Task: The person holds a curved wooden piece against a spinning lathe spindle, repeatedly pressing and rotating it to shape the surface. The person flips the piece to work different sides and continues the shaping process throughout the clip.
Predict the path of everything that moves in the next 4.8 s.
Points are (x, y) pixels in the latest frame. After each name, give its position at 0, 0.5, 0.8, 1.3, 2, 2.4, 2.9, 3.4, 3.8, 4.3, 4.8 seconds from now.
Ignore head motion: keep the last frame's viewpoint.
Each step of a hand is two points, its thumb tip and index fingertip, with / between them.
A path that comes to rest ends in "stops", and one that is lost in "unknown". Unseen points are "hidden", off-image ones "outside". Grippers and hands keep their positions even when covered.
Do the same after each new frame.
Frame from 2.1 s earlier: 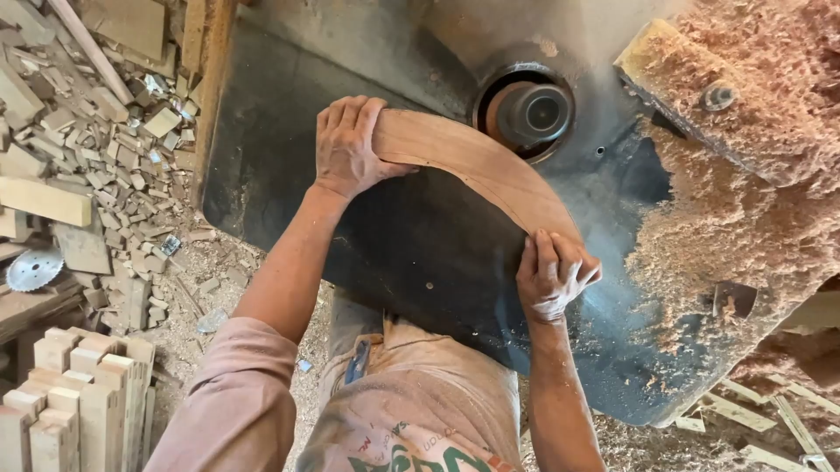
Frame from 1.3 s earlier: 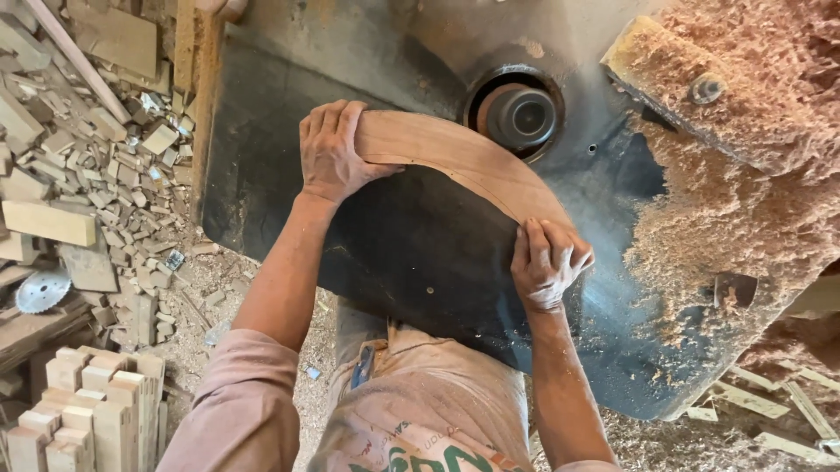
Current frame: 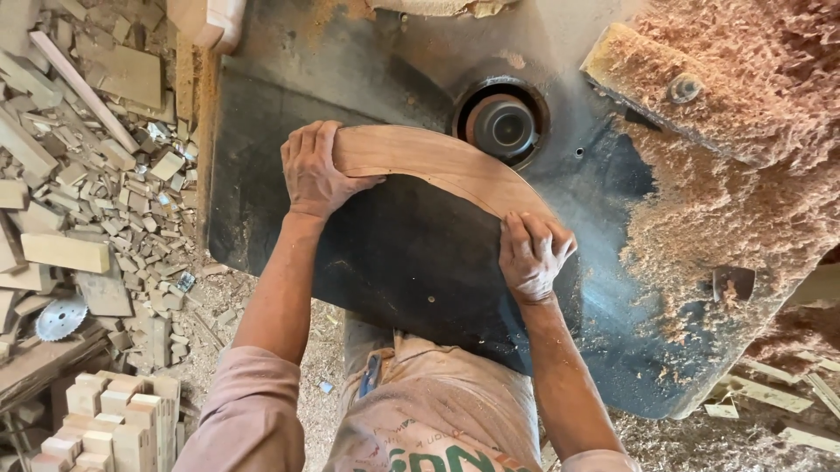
curved wooden piece: (448, 163) (442, 157) (438, 155) (434, 153) (426, 152) (421, 150) (417, 149) (412, 148) (410, 148) (404, 147) (409, 158)
left hand: (385, 180)/(336, 128) (380, 179)/(332, 127) (377, 178)/(329, 127) (376, 175)/(324, 127) (369, 173)/(318, 129) (366, 174)/(314, 130) (362, 175)/(309, 131) (359, 173)/(305, 130) (354, 173)/(301, 133) (350, 175)/(297, 135) (357, 186)/(301, 143)
right hand: (506, 219)/(508, 215) (503, 214)/(502, 212) (501, 214)/(501, 209) (497, 209)/(496, 205) (493, 207)/(492, 203) (490, 204)/(488, 201) (486, 200)/(485, 197) (482, 198)/(479, 194) (479, 194)/(477, 191) (475, 194)/(473, 189) (479, 206)/(477, 202)

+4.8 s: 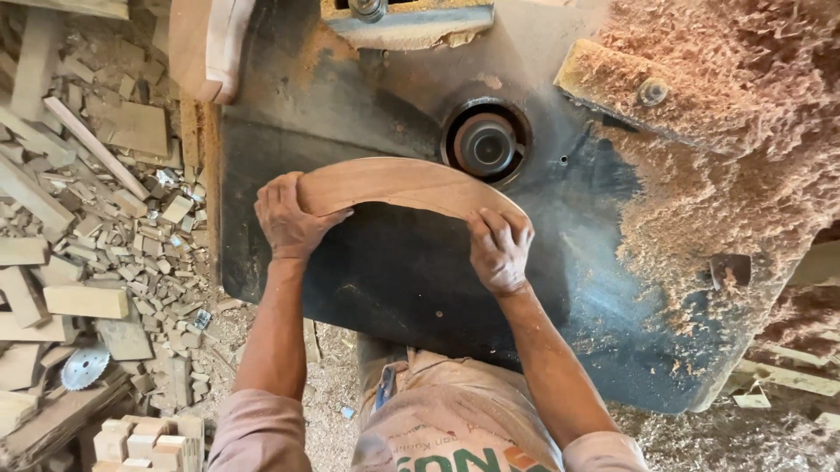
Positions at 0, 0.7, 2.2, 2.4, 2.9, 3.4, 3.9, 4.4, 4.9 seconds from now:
curved wooden piece: (400, 181) (403, 174) (392, 172) (390, 171) (388, 173) (383, 173) (380, 174) (376, 174) (367, 179)
left hand: (354, 212)/(299, 178) (355, 204)/(304, 172) (345, 204)/(293, 174) (343, 203)/(291, 175) (341, 206)/(289, 177) (336, 208)/(285, 178) (333, 210)/(284, 182) (332, 213)/(280, 187) (327, 223)/(275, 199)
right hand: (471, 219)/(468, 216) (473, 212)/(472, 207) (464, 204)/(461, 203) (465, 203)/(459, 201) (462, 202)/(457, 201) (459, 202)/(454, 200) (457, 200)/(451, 197) (456, 200)/(447, 195) (444, 200)/(437, 193)

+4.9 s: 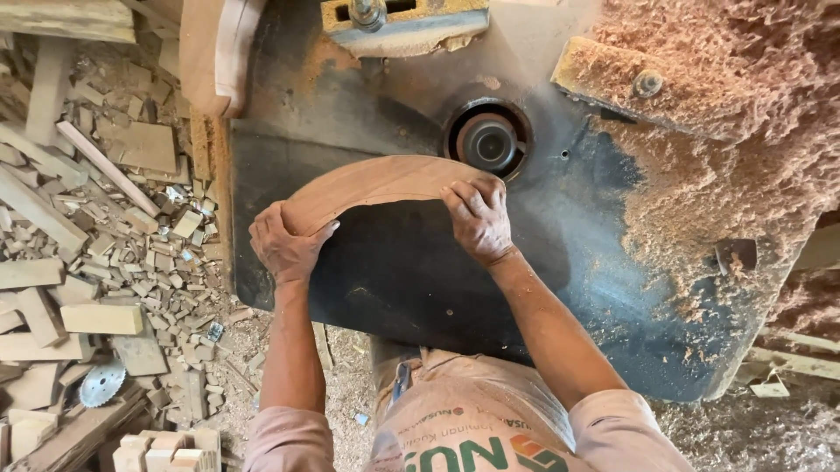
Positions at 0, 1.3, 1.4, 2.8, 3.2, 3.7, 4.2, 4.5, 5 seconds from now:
curved wooden piece: (373, 181) (449, 418) (527, 447) outside (469, 393) (485, 348) (479, 349) (478, 348) (487, 347)
left hand: (336, 226)/(284, 205) outside (441, 417)/(408, 388) (419, 300)/(388, 245) (314, 410)/(308, 346) (382, 355)/(394, 326) (435, 364)/(444, 334) (468, 362)/(480, 329) (468, 361)/(485, 325)
right hand: (449, 197)/(442, 191) outside/(441, 422) outside/(471, 427) outside/(568, 470) (515, 404)/(480, 358) (502, 396)/(491, 394) (443, 404)/(454, 391) (456, 390)/(449, 393) (473, 403)/(484, 402)

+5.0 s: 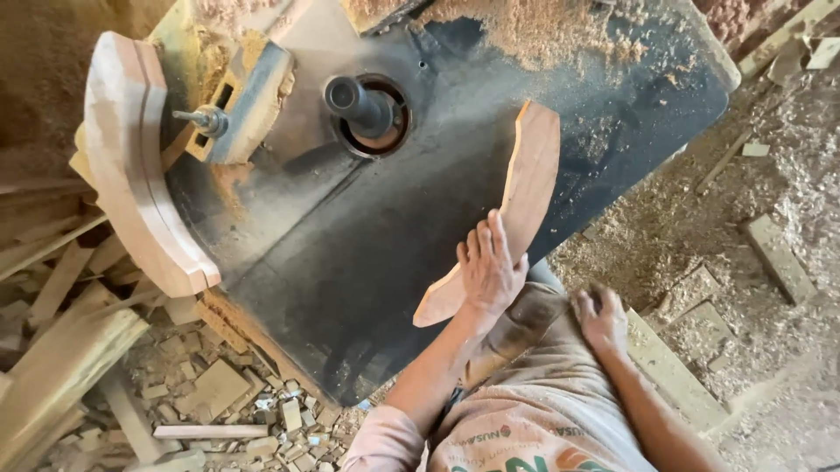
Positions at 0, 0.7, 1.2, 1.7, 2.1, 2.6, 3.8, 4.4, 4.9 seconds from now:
curved wooden piece: (517, 228) (530, 214) (536, 202) (532, 202) (536, 199) (477, 193) (411, 185) (399, 158) (390, 155)
left hand: (522, 256)/(493, 212) (528, 257)/(503, 214) (524, 253)/(504, 209) (521, 253)/(502, 206) (528, 252)/(501, 208) (444, 246)/(421, 223) (395, 237)/(342, 238) (383, 212)/(329, 207) (372, 205)/(319, 205)
right hand: (582, 294)/(592, 286) (589, 170)/(578, 172) (569, 125)/(571, 123) (571, 131)/(569, 126) (567, 152)/(567, 129) (513, 173)/(500, 127) (490, 181)/(482, 165) (477, 150)/(470, 137) (468, 149)/(463, 134)

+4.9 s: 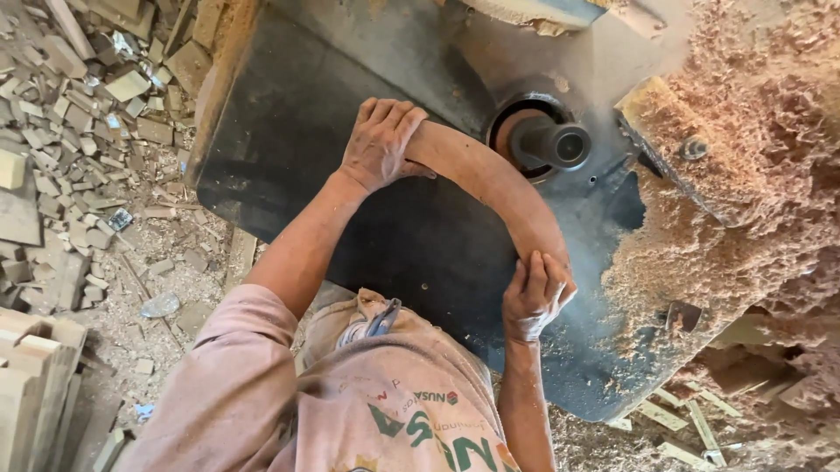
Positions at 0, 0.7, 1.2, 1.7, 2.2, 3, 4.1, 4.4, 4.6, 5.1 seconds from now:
curved wooden piece: (499, 185) (503, 180) (503, 178) (502, 176) (499, 175) (493, 169) (478, 158) (472, 158) (482, 175) (506, 181)
left hand: (439, 178)/(422, 118) (437, 172)/(426, 110) (434, 170)/(427, 109) (431, 169)/(424, 107) (427, 167)/(421, 105) (429, 165)/(411, 102) (411, 160)/(391, 100) (407, 162)/(382, 104) (417, 179)/(401, 119) (430, 178)/(425, 117)
right hand: (522, 261)/(536, 254) (525, 255)/(538, 248) (526, 255)/(538, 248) (526, 253)/(537, 245) (526, 251)/(538, 243) (523, 242)/(532, 235) (516, 233)/(525, 225) (514, 231)/(523, 222) (519, 251)/(528, 243) (533, 253)/(543, 245)

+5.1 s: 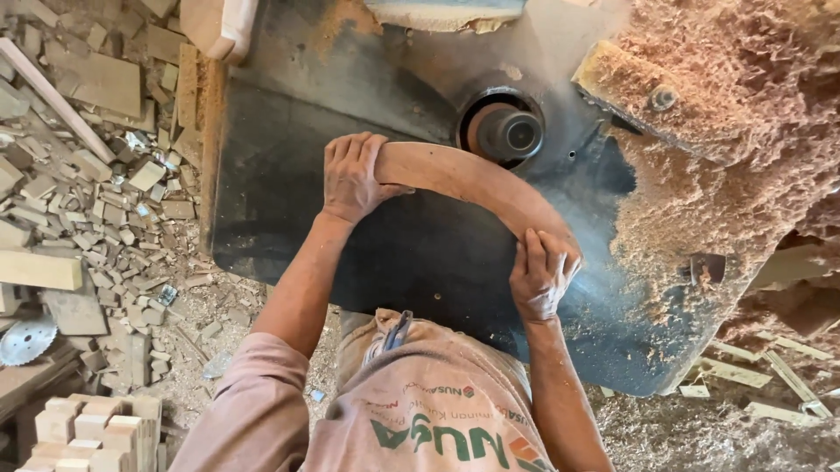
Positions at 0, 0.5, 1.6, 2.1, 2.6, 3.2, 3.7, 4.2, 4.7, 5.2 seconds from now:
curved wooden piece: (476, 180) (488, 180) (482, 180) (474, 175) (468, 174) (458, 172) (452, 168) (456, 178) (465, 174) (462, 171)
left hand: (407, 194)/(384, 141) (419, 191)/(400, 139) (419, 192)/(390, 140) (415, 191)/(382, 140) (409, 190)/(376, 140) (402, 191)/(365, 142) (395, 190)/(356, 143) (400, 200)/(360, 152) (404, 194)/(366, 146) (402, 192)/(364, 145)
right hand: (522, 241)/(528, 231) (532, 244)/(538, 237) (527, 242)/(533, 233) (526, 237)/(529, 228) (523, 232)/(526, 225) (518, 227)/(519, 218) (513, 224)/(514, 215) (514, 235)/(514, 226) (517, 228)/(523, 220) (516, 225)/(521, 215)

